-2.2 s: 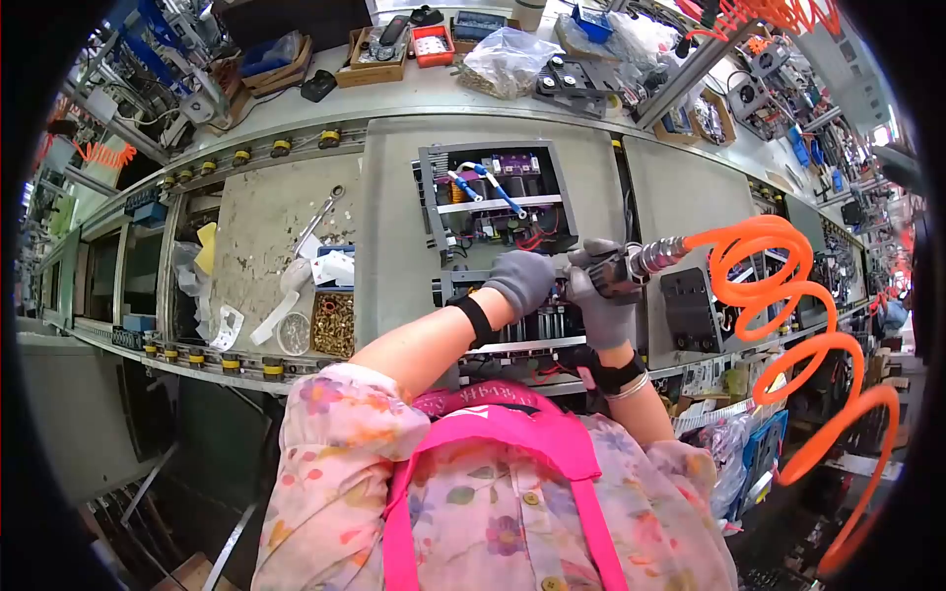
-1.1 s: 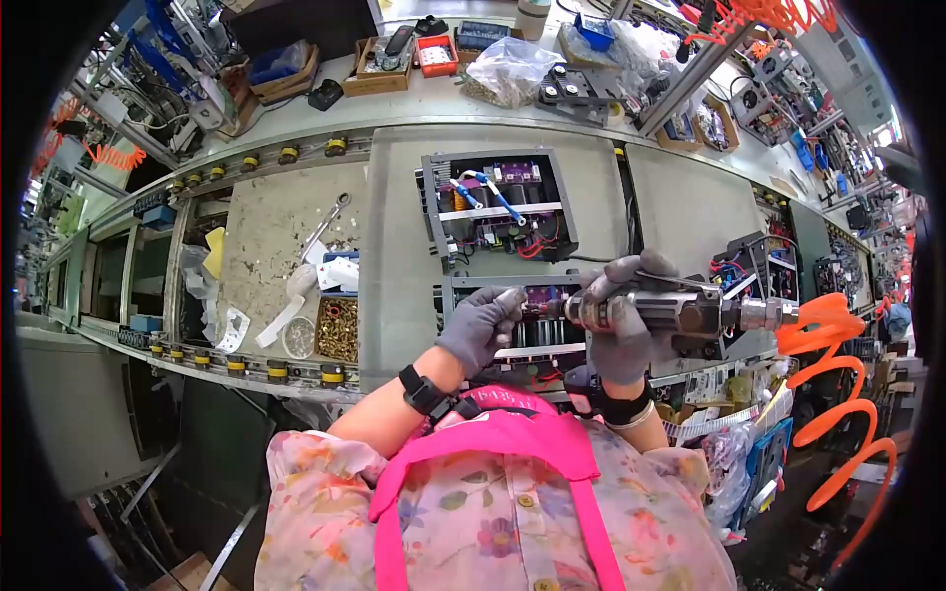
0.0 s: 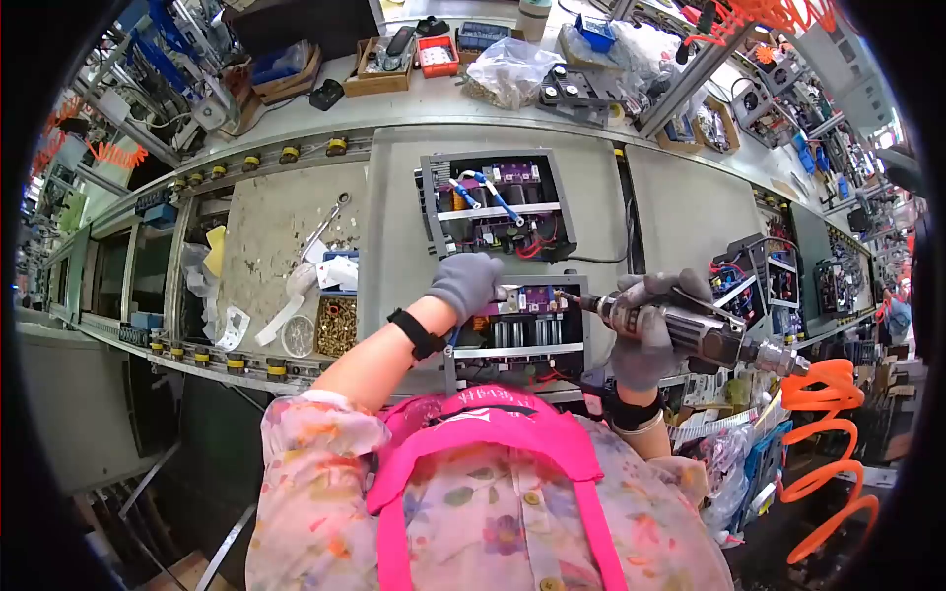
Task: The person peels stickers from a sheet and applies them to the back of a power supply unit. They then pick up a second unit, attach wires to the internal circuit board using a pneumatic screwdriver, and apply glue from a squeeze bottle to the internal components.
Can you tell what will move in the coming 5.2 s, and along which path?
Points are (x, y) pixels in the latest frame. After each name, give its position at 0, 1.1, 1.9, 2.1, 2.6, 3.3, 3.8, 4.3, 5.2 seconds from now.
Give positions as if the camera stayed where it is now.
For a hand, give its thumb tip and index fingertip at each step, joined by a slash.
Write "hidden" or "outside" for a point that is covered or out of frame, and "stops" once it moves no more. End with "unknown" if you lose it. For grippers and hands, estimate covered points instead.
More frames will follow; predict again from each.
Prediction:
pneumatic screwdriver with orange coiled hose: (676, 329) (678, 330) (627, 322) (606, 341) (601, 290) (592, 283) (633, 244) (611, 148) (636, 134)
white wire with blue sleeve: (500, 291) (529, 305) (534, 297) (533, 294) hidden hidden hidden hidden hidden
left hand: (503, 289)/(487, 279) (528, 311)/(521, 300) (526, 300)/(517, 296) (524, 306)/(517, 297) (505, 308)/(508, 302) (507, 288)/(498, 286) (488, 247)/(499, 244) (478, 167)/(490, 182) (476, 141)/(473, 131)
right hand: (652, 315)/(693, 272) (654, 318)/(690, 278) (587, 310)/(624, 274) (561, 325)/(596, 292) (561, 286)/(585, 251) (547, 282)/(562, 258) (590, 241)/(609, 198) (579, 146)/(600, 91) (618, 126)/(636, 91)

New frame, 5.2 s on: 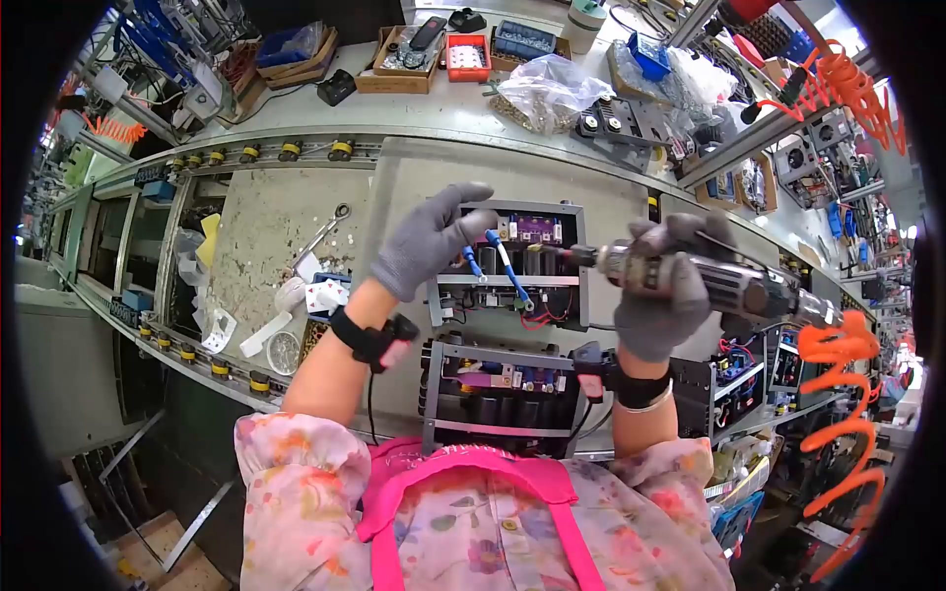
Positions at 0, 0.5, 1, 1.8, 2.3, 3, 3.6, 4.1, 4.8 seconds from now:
pneumatic screwdriver with orange coiled hose: (699, 281) (691, 251) (663, 243) (610, 199) (604, 188) (640, 193) (656, 241) (684, 251) (634, 214)
white wire with blue sleeve: (504, 260) (539, 246) (540, 232) hidden hidden (477, 216) (477, 216) (477, 216) hidden
white wire with blue sleeve: (473, 262) (473, 262) (473, 262) (473, 262) (473, 262) (473, 262) (473, 262) (467, 254) (520, 239)
left hand: (492, 220)/(492, 193) (531, 249)/(515, 243) (533, 237)/(519, 231) (522, 221)/(519, 215) (525, 209)/(520, 206) (466, 233)/(476, 231) (501, 229)/(523, 250) (461, 249)/(462, 225) (508, 235)/(503, 227)
right hand: (682, 266)/(717, 214) (667, 236)/(699, 196) (624, 227)/(660, 191) (563, 201)/(580, 173) (556, 195)/(574, 163) (600, 186)/(616, 136) (629, 237)/(648, 171) (687, 240)/(701, 188) (598, 207)/(620, 167)

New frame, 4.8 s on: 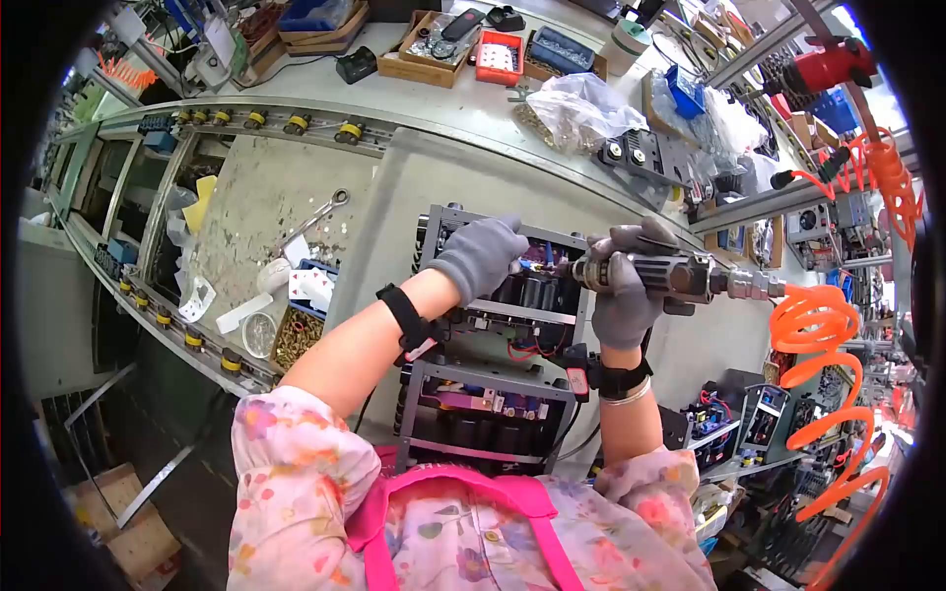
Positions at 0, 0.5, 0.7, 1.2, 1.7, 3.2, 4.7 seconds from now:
pneumatic screwdriver with orange coiled hose: (655, 275) (626, 242) (619, 237) (598, 238) (687, 369) outside outside
white wire with blue sleeve: (523, 264) (518, 259) (514, 256) (495, 249) (476, 242) stops
left hand: (513, 261)/(508, 251) (503, 248)/(513, 237) (500, 238)/(503, 226) (507, 228)/(508, 220) (273, 300)/(272, 289) (248, 347)/(258, 342) (385, 460)/(394, 480)
right hand: (619, 260)/(650, 220) (579, 232)/(608, 198) (570, 232)/(598, 199) (550, 233)/(573, 202) (678, 362)/(720, 296) outside/(605, 575) (390, 585)/(421, 570)

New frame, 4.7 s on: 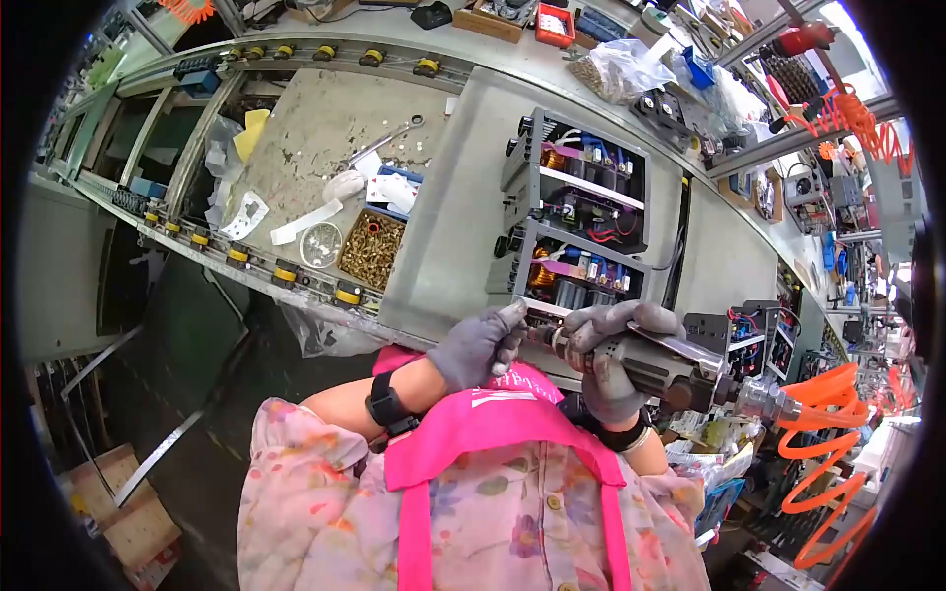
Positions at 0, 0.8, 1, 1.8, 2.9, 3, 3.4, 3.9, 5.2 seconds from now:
pneumatic screwdriver with orange coiled hose: (653, 365) (610, 315) (606, 313) (587, 299) (639, 122) (639, 121) (637, 112) (615, 118) (777, 347)
left hand: (517, 302)/(523, 326) (522, 320)/(526, 298) (522, 319)/(528, 297) (522, 318)/(528, 287) (531, 145)/(539, 170) (526, 142)/(538, 168) (539, 187)/(528, 143) (541, 188)/(541, 161) (543, 205)/(543, 166)
right hand: (599, 369)/(647, 305) (562, 309)/(590, 263) (556, 308)/(585, 264) (539, 294)/(558, 252) (616, 127)/(636, 78) (616, 126)/(636, 79) (613, 112)/(631, 72) (582, 120)/(599, 81) (763, 337)/(781, 311)

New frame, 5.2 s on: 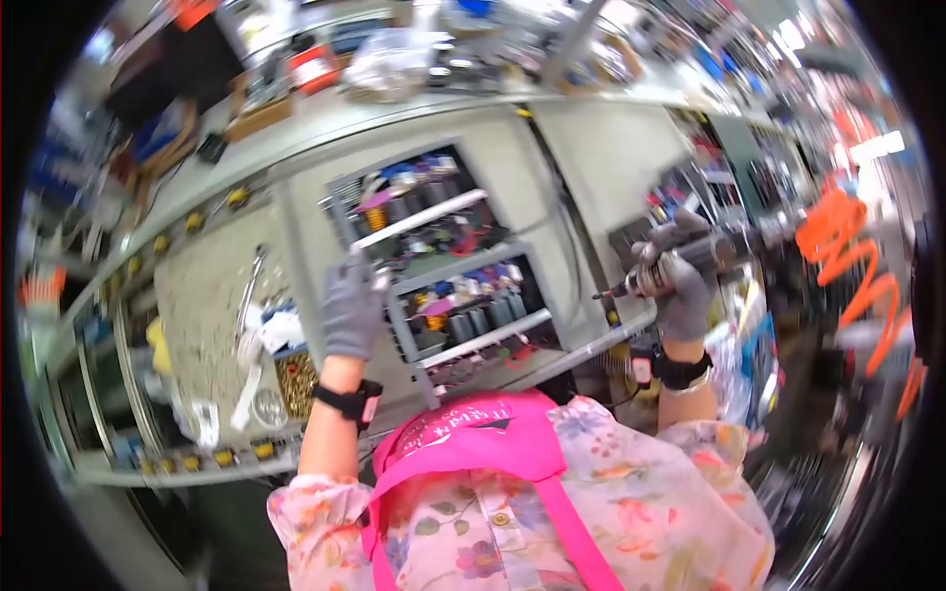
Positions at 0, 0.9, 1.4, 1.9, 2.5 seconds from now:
pneumatic screwdriver with orange coiled hose: (695, 260) (690, 311) hidden hidden hidden
red glue squeeze bottle: hidden (689, 422) (689, 422) (669, 431) (671, 308)
left hand: (381, 277)/(356, 244) (413, 321)/(392, 287) (413, 321)/(391, 286) (413, 322)/(391, 285) (396, 334)/(370, 312)
right hand: (671, 262)/(679, 215) (666, 306)/(678, 311) (731, 415)/(738, 417) (690, 417)/(690, 414) (700, 317)/(689, 295)

